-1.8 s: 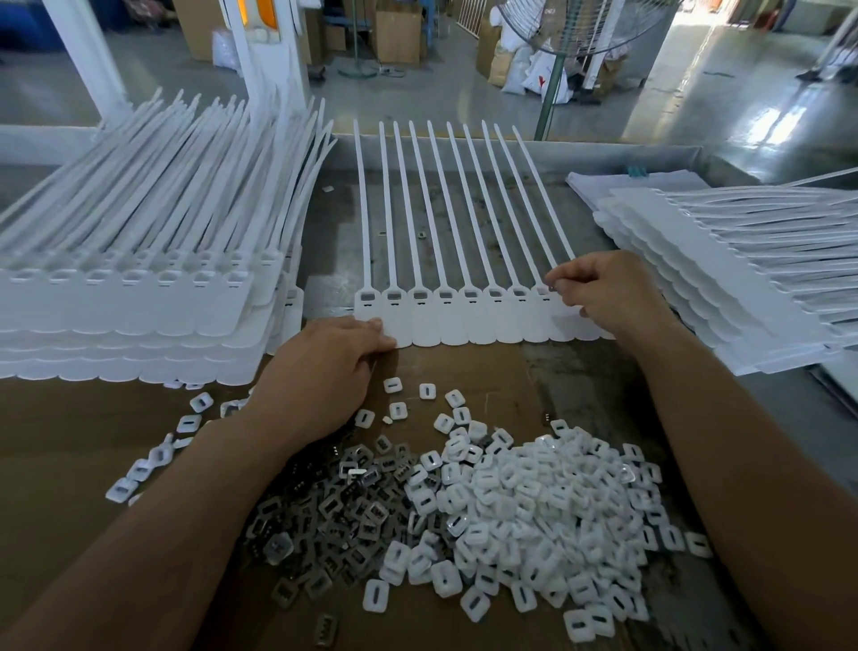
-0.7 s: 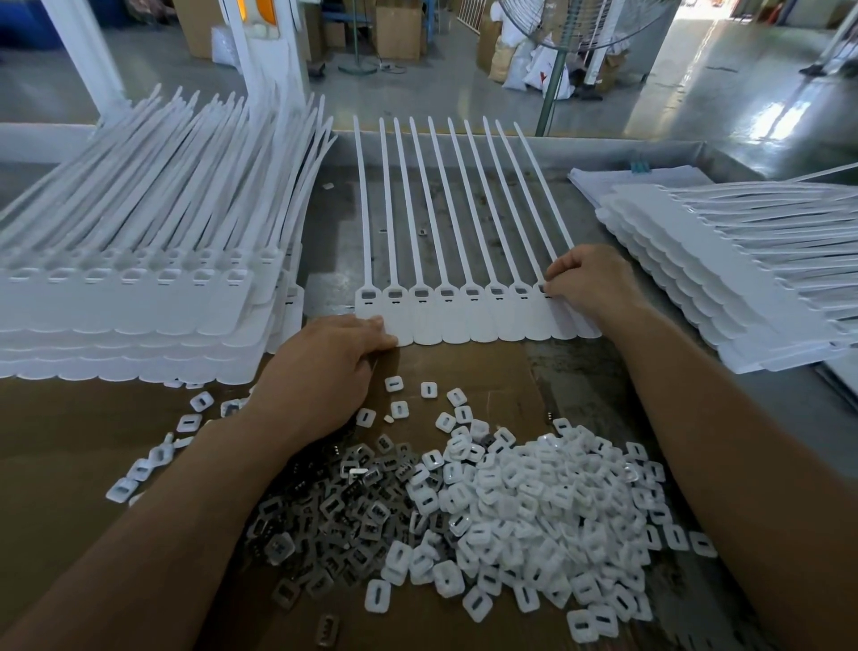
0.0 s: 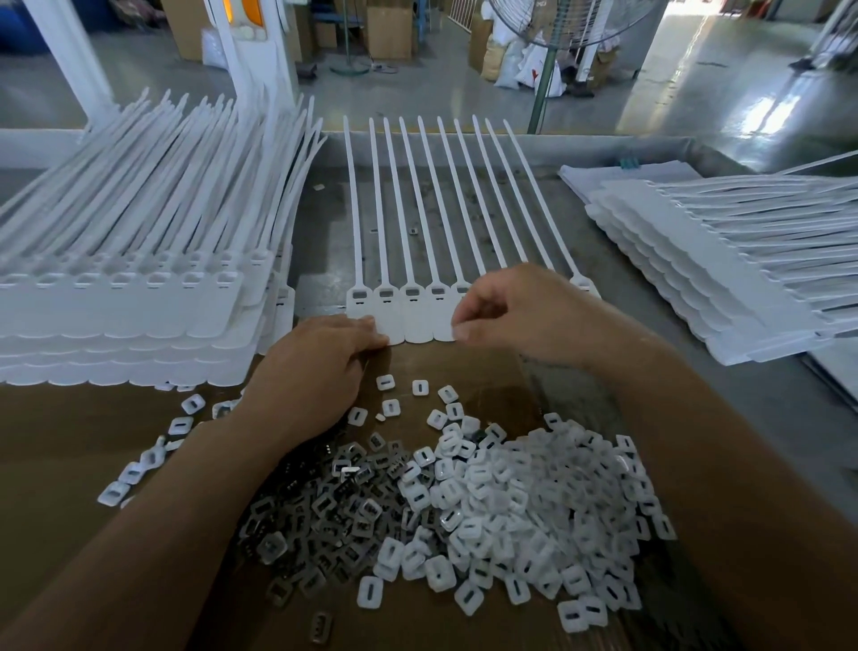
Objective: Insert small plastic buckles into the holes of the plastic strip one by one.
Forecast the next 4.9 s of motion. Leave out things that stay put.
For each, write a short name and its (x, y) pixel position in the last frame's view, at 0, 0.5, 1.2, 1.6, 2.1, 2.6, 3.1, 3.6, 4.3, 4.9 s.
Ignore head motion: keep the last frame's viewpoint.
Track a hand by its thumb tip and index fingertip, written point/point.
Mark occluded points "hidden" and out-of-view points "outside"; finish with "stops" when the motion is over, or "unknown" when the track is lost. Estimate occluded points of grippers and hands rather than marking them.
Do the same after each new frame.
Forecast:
small metal buckle insert: hidden (467, 432) (477, 380) (548, 284) (559, 281) stops
right hand: (443, 330)/(445, 333) (464, 438)/(456, 429) (471, 380)/(462, 386) (549, 283)/(536, 279) (566, 273)/(547, 271) (562, 279)/(545, 277) (559, 276)/(554, 276) (553, 265)/(554, 264) (459, 435)/(448, 423) (466, 429)/(461, 429)

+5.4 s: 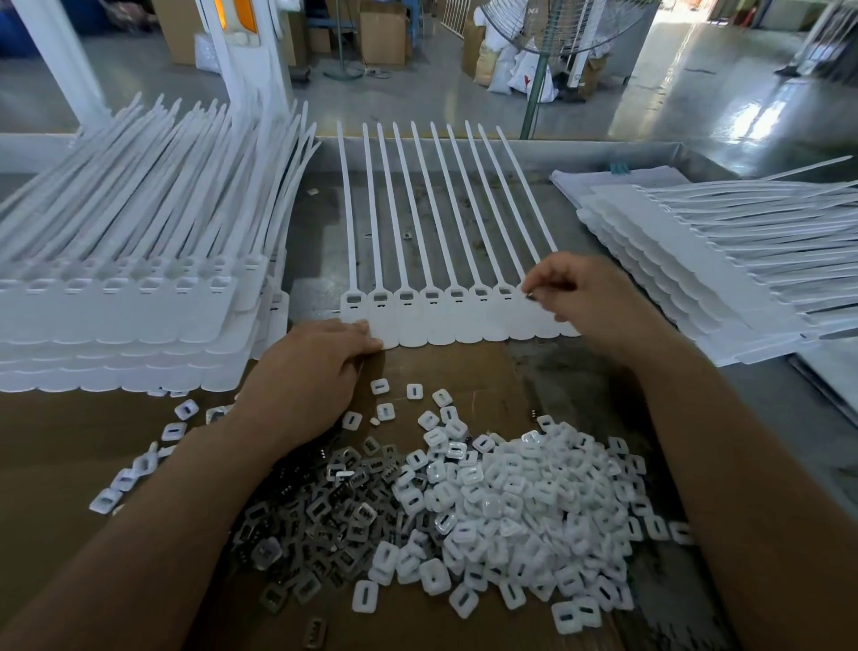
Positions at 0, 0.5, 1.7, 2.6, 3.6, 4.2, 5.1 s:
small metal buckle insert: (530, 295) (573, 284) stops
white plastic buckle: (414, 392) (414, 392) (414, 392) (414, 392) (409, 395) (413, 319) (352, 298)
right hand: (528, 289)/(517, 294) (581, 276)/(561, 272) (575, 277)/(561, 269) (581, 278)/(568, 267) (395, 389)/(391, 385) (403, 304)/(400, 309) (355, 282)/(352, 291)

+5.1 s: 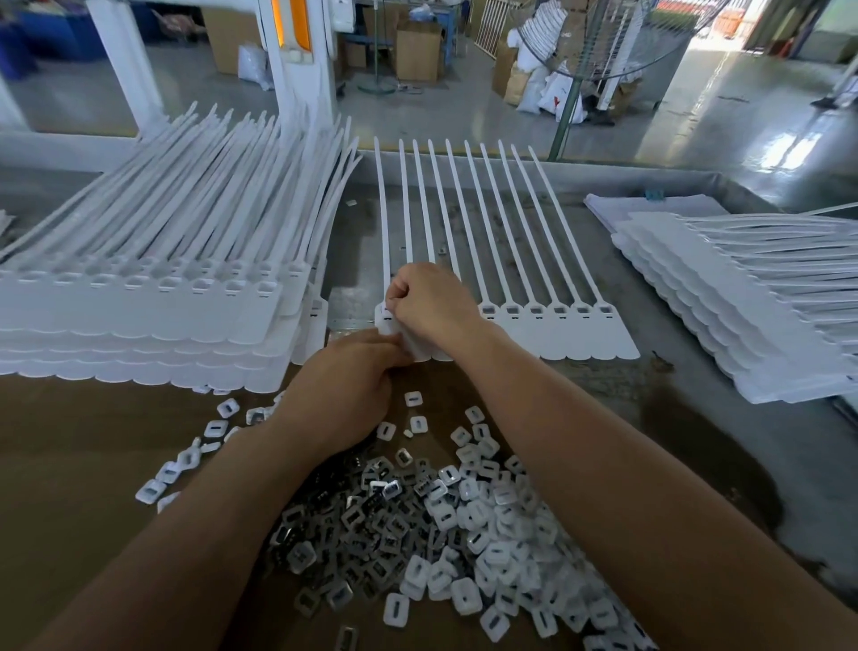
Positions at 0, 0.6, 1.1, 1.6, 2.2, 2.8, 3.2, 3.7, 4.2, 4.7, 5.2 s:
white plastic buckle: (386, 431) (386, 431) (386, 431) (386, 431) (388, 429) (394, 411) (433, 329) (414, 305) stops
left hand: (382, 362)/(422, 352) (386, 362)/(423, 351) (382, 362)/(420, 349) (375, 361)/(422, 337) (375, 360)/(417, 347) (369, 365)/(421, 347) (368, 354)/(416, 326) stops
right hand: (394, 294)/(390, 302) (403, 293)/(393, 306) (395, 298)/(391, 301) (393, 320)/(391, 313) (381, 429)/(362, 412) (392, 409)/(400, 415) (428, 332)/(423, 331) (413, 293)/(406, 298) (412, 290)/(402, 297) (414, 293)/(414, 288) (415, 303)/(413, 295)

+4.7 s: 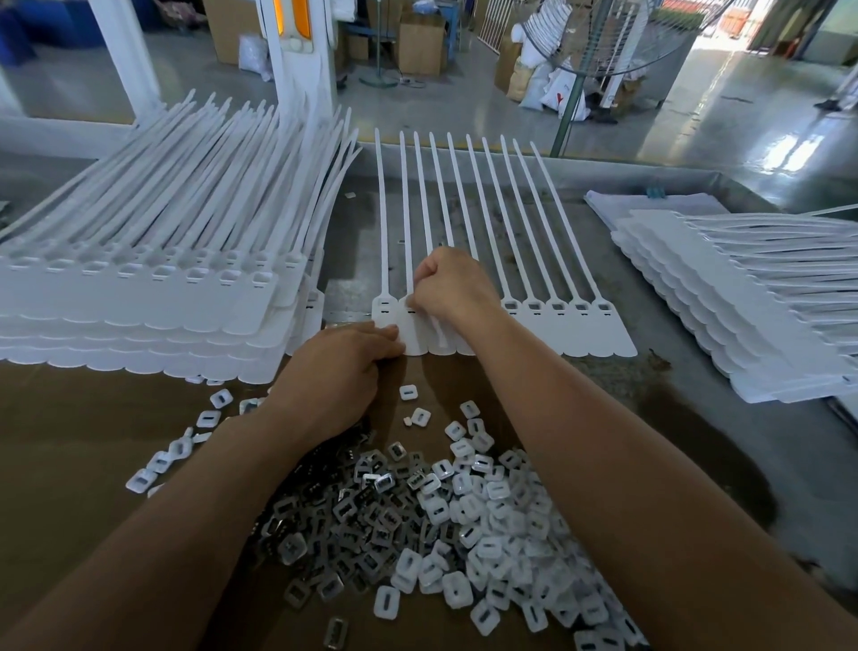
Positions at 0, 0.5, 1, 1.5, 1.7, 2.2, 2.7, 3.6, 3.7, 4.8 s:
white plastic buckle: (475, 425) (475, 425) (475, 425) (478, 433) (479, 408) (486, 348) (443, 294) (434, 303) stops
right hand: (410, 287)/(410, 282) (411, 297)/(409, 289) (464, 411)/(459, 409) (468, 432)/(466, 428) (474, 407)/(478, 404) (485, 342)/(471, 337) (447, 285)/(439, 291) (427, 299)/(435, 282) (430, 298)/(436, 285) (508, 448)/(498, 427)

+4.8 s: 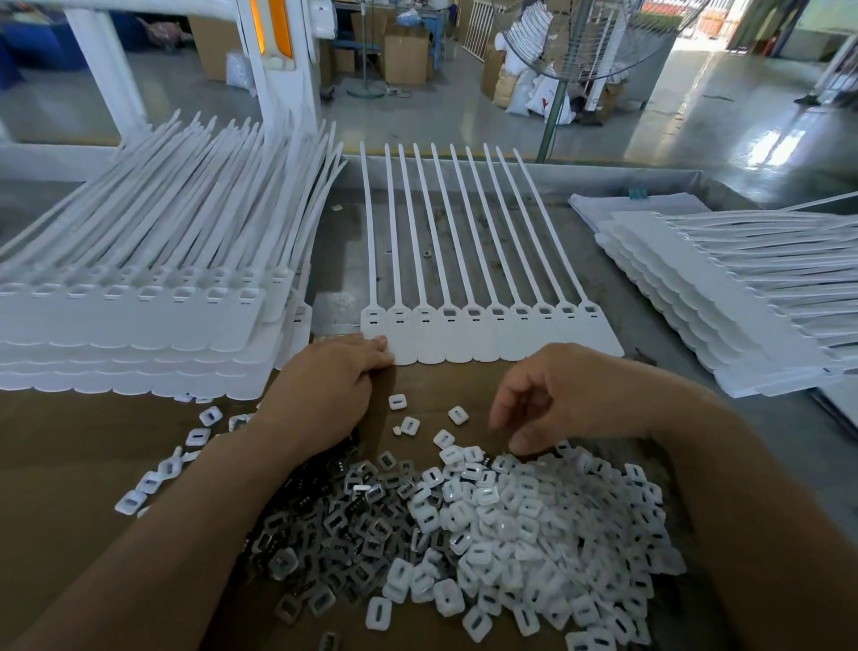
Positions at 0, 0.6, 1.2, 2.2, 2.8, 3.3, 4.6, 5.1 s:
white plastic buckle: hidden (481, 443) (484, 395) (450, 307) stops
white plastic buckle: hidden hidden (521, 435) (521, 435) (521, 435) (521, 435) (522, 407) (506, 357)
right hand: (498, 452)/(487, 431) (469, 460)/(460, 444) (479, 390)/(475, 396) (448, 299)/(440, 302) (452, 306)/(444, 299) (456, 304)/(446, 300) (511, 415)/(523, 407) (500, 344)/(495, 352)

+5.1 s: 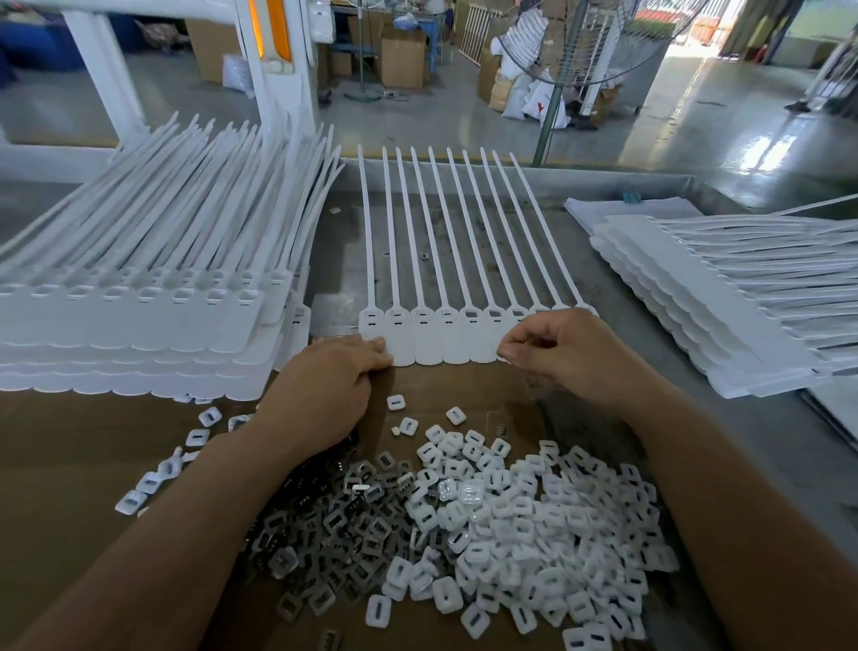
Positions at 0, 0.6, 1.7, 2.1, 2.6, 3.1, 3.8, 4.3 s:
white plastic buckle: (501, 357) (473, 308) (468, 312) stops
white plastic buckle: (548, 448) (548, 448) (548, 448) (548, 448) (548, 448) (544, 446) (496, 312) (493, 311)
right hand: (495, 345)/(491, 352) (475, 297)/(468, 294) (463, 310)/(466, 302) (474, 302)/(466, 300) (527, 436)/(528, 422) (531, 455)/(540, 436) (497, 303)/(492, 302) (498, 305)/(486, 307)

